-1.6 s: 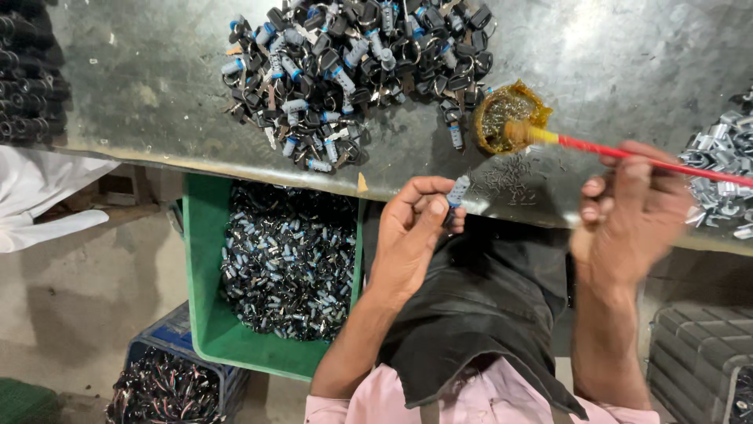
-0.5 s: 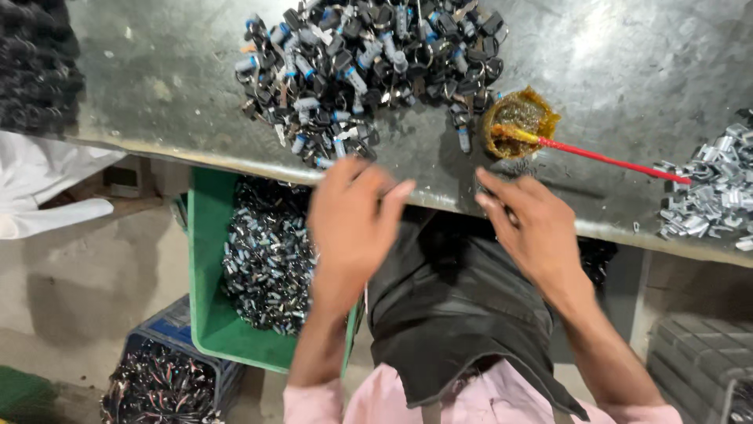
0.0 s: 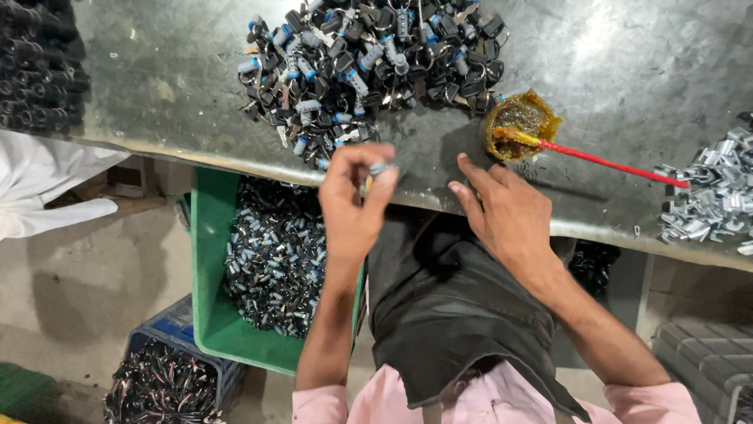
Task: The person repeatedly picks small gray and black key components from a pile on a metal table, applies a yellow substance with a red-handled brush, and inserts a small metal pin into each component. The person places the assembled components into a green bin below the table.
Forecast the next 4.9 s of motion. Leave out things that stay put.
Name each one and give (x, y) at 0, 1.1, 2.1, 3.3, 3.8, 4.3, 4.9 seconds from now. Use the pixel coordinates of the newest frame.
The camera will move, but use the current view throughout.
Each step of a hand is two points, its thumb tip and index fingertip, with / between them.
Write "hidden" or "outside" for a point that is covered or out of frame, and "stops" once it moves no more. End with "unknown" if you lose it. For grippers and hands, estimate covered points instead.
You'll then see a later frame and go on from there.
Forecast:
red-handled brush: (592, 159) (592, 159) (632, 179) (597, 157) stops
gray lock cylinder with keys: (378, 171) (458, 230) (469, 159) hidden hidden hidden hidden
gray lock cylinder with keys: hidden hidden hidden (376, 150) (407, 188) (436, 205) (456, 221)
left hand: (390, 171)/(380, 166) (449, 239)/(459, 224) (452, 165)/(467, 160) (372, 151)/(369, 131) (401, 192)/(412, 191) (433, 211)/(448, 195) (447, 224)/(462, 215)
right hand: (452, 190)/(463, 157) (470, 239)/(478, 231) (640, 177)/(640, 173) (466, 196)/(470, 172) (454, 219)/(451, 195) (465, 224)/(474, 215) (467, 231)/(477, 223)

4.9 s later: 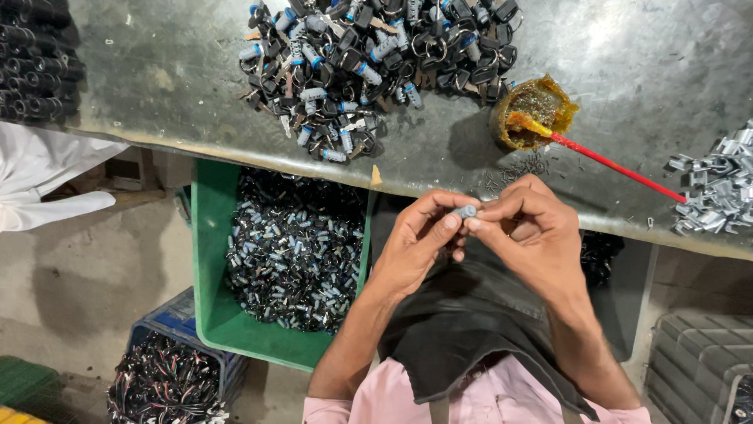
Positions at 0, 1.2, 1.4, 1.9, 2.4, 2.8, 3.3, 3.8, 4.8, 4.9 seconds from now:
red-handled brush: (598, 159) (598, 159) (598, 159) (598, 159) (598, 159) (598, 159) (598, 159) (641, 164) (610, 152) (610, 152)
gray lock cylinder with keys: (465, 213) (437, 233) hidden hidden hidden hidden hidden hidden hidden hidden
gray lock cylinder with keys: hidden hidden hidden (400, 147) (387, 191) (449, 219) (463, 220) (479, 157) hidden hidden
left hand: (455, 217)/(470, 207) (428, 240)/(437, 216) (349, 204)/(342, 197) (401, 166)/(390, 138) (388, 188)/(398, 184) (444, 225)/(457, 211) (456, 231)/(470, 212) (463, 163)/(475, 156) (380, 151)/(388, 127) (382, 143)/(386, 126)
right hand: (476, 224)/(486, 215) (550, 188)/(542, 179) (468, 216)/(467, 189) (465, 213)/(468, 201) (486, 223)/(492, 215) (473, 234)/(482, 227) (475, 229)/(485, 220) (629, 160)/(633, 159) (449, 211)/(449, 184) (451, 213)/(451, 188)

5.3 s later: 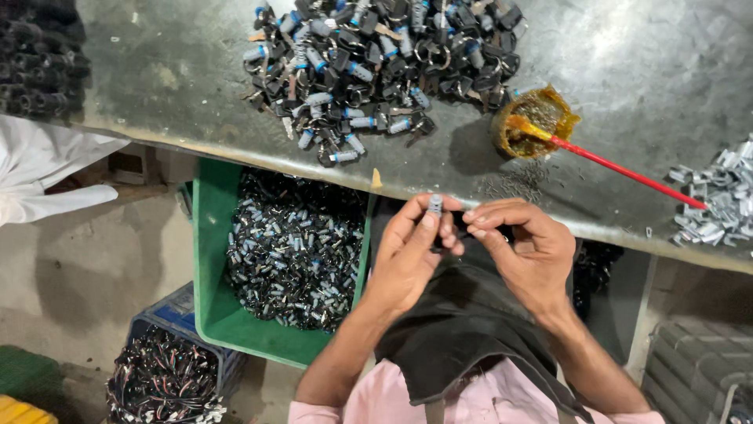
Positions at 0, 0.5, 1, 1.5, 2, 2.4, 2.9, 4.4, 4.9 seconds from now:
red-handled brush: (608, 164) (608, 164) (608, 164) (635, 184) (618, 159) (618, 159) (618, 159) (643, 173) (641, 160)
gray lock cylinder with keys: (435, 208) (464, 224) (462, 208) (487, 165) hidden hidden hidden hidden hidden
gray lock cylinder with keys: (400, 125) (400, 125) (400, 125) (400, 125) (400, 125) (404, 138) (406, 203) (473, 174) (486, 172)
left hand: (433, 212)/(452, 204) (454, 235)/(464, 218) (447, 222)/(454, 206) (464, 174)/(478, 167) (372, 220)/(359, 206) (398, 139)/(393, 136) (409, 202)/(417, 199) (453, 180)/(466, 171) (464, 174)/(482, 169)
right hand: (479, 227)/(482, 222) (478, 232)/(485, 224) (602, 174)/(599, 150) (646, 178)/(639, 177) (563, 180)/(550, 176) (485, 206)/(489, 182) (457, 215)/(455, 190) (646, 169)/(646, 166) (650, 154)/(642, 149)

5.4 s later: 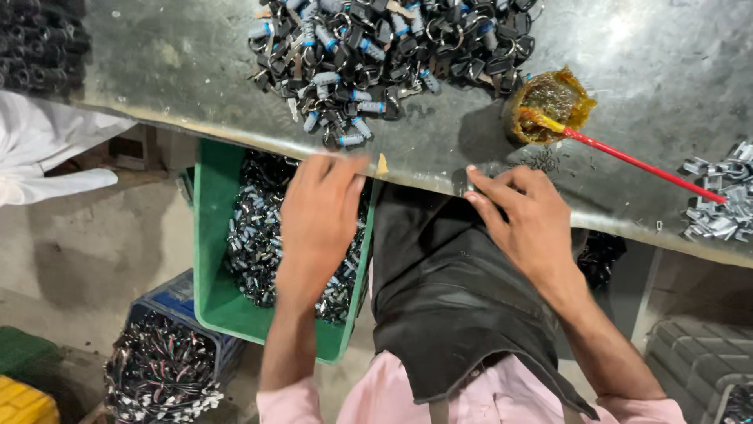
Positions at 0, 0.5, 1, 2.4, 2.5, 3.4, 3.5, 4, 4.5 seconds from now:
red-handled brush: (624, 157) (624, 157) (624, 157) (624, 154) (639, 139) (577, 152) stops
gray lock cylinder with keys: (371, 106) (382, 176) (457, 214) (467, 182) (475, 155) hidden hidden hidden hidden
gray lock cylinder with keys: (351, 139) (351, 139) (351, 139) (351, 139) (351, 139) (351, 139) (351, 139) (383, 150) (431, 192)
left hand: (359, 185)/(363, 165) (396, 187)/(377, 165) (448, 224)/(466, 206) (450, 195)/(461, 179) (456, 165)/(468, 153) (349, 222)/(345, 208) (315, 197)/(308, 185) (384, 155)/(376, 140) (424, 183)/(447, 199)
right hand: (470, 199)/(471, 170) (478, 214)/(480, 203) (474, 230)/(484, 221) (627, 160)/(639, 134) (658, 153)/(656, 144) (531, 216)/(529, 192) (499, 208)/(498, 181) (463, 207)/(468, 176) (470, 210)/(482, 205)

